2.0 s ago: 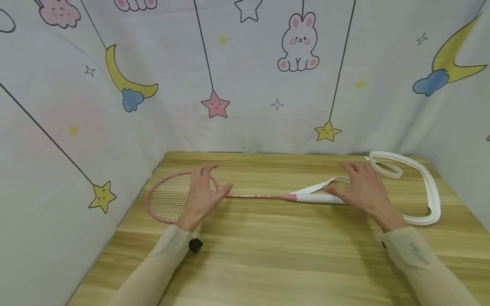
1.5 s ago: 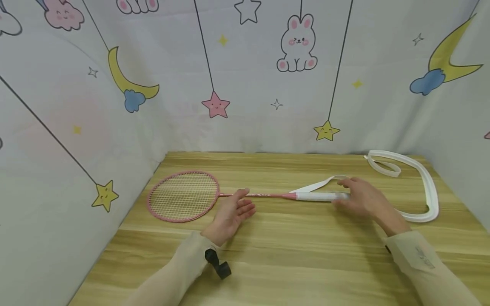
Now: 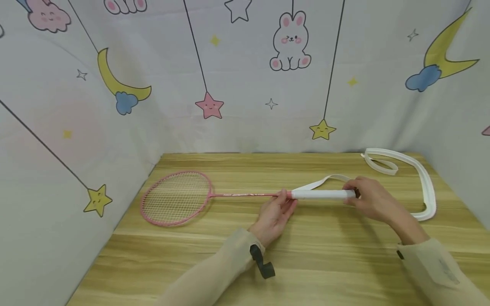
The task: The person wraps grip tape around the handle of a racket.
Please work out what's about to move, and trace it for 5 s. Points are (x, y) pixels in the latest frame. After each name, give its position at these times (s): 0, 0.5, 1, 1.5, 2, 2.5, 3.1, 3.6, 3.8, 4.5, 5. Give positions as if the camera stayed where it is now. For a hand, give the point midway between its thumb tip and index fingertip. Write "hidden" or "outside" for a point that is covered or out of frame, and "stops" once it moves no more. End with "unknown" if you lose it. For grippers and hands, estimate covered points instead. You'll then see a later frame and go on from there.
pink badminton racket: (242, 195) (236, 180) (227, 155) (221, 132) (226, 122) (228, 122) (230, 122) (236, 122) (240, 123) (255, 124) (263, 127)
white grip tape strip: (429, 209) (429, 209) (429, 209) (429, 209) (429, 209) (429, 209) (427, 210) (427, 209) (427, 208) (408, 202) (403, 204)
left hand: (282, 189) (280, 183) (272, 173) (261, 167) (255, 166) (252, 168) (252, 169) (254, 172) (254, 172) (268, 179) (271, 182)
right hand: (337, 196) (336, 203) (317, 213) (294, 218) (291, 213) (289, 191) (287, 192) (288, 192) (289, 189) (280, 198) (274, 203)

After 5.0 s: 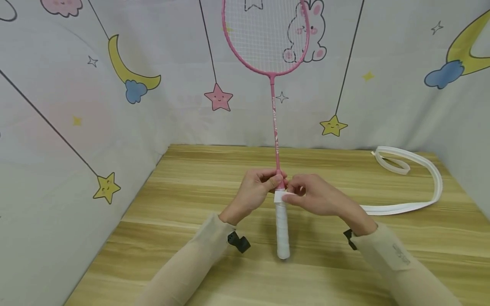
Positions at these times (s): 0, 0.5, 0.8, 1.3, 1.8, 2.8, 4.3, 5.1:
pink badminton racket: (275, 122) (275, 123) (271, 121) (264, 120) (268, 119) (276, 117) (270, 117) (277, 114)
white grip tape strip: (417, 206) (413, 208) (411, 207) (408, 208) (408, 208) (399, 210) stops
right hand: (282, 199) (279, 196) (279, 195) (278, 190) (279, 191) (277, 187) (282, 190) (284, 190)

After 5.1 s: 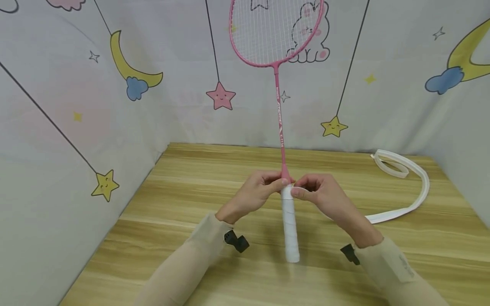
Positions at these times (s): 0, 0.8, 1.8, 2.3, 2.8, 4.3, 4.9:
white grip tape strip: (403, 212) (399, 210) (396, 211) (395, 211) (395, 211) (392, 204) (392, 205)

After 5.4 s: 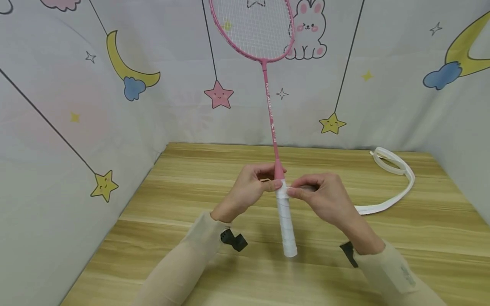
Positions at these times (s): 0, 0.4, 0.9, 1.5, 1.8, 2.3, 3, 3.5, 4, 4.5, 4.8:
pink badminton racket: (270, 110) (273, 110) (269, 112) (262, 115) (260, 114) (258, 114) (263, 110) (263, 109) (266, 105) (279, 98) (273, 103)
white grip tape strip: (390, 202) (390, 203) (389, 200) (389, 199) (390, 199) (388, 199) (387, 198) (385, 198) (383, 195) stops
left hand: (281, 178) (281, 177) (285, 174) (282, 174) (281, 172) (276, 170) (278, 167) (279, 168) (278, 169) (286, 177) (284, 176)

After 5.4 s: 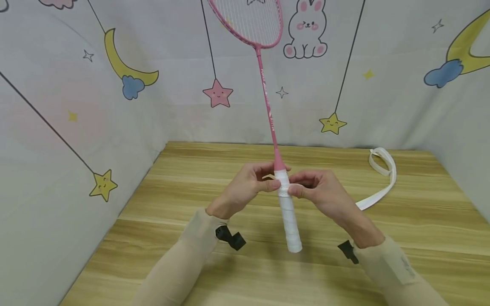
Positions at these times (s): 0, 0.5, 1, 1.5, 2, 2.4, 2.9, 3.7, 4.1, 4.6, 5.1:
pink badminton racket: (267, 100) (268, 104) (261, 107) (257, 108) (264, 106) (268, 103) (263, 104) (262, 100) (258, 104) (257, 107) (255, 107)
white grip tape strip: (384, 192) (382, 192) (382, 192) (379, 189) (376, 185) (377, 186) (378, 185) (374, 183) stops

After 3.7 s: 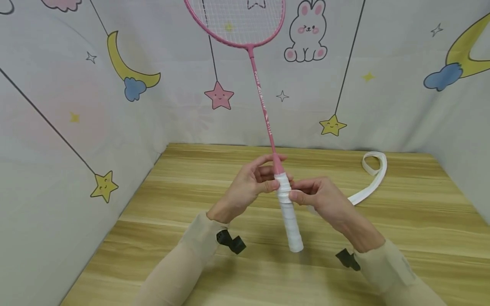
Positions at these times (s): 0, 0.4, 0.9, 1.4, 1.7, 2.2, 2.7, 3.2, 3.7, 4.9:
pink badminton racket: (263, 102) (259, 106) (258, 109) (256, 108) (257, 108) (262, 105) (270, 103) (264, 105) (264, 102) (276, 95)

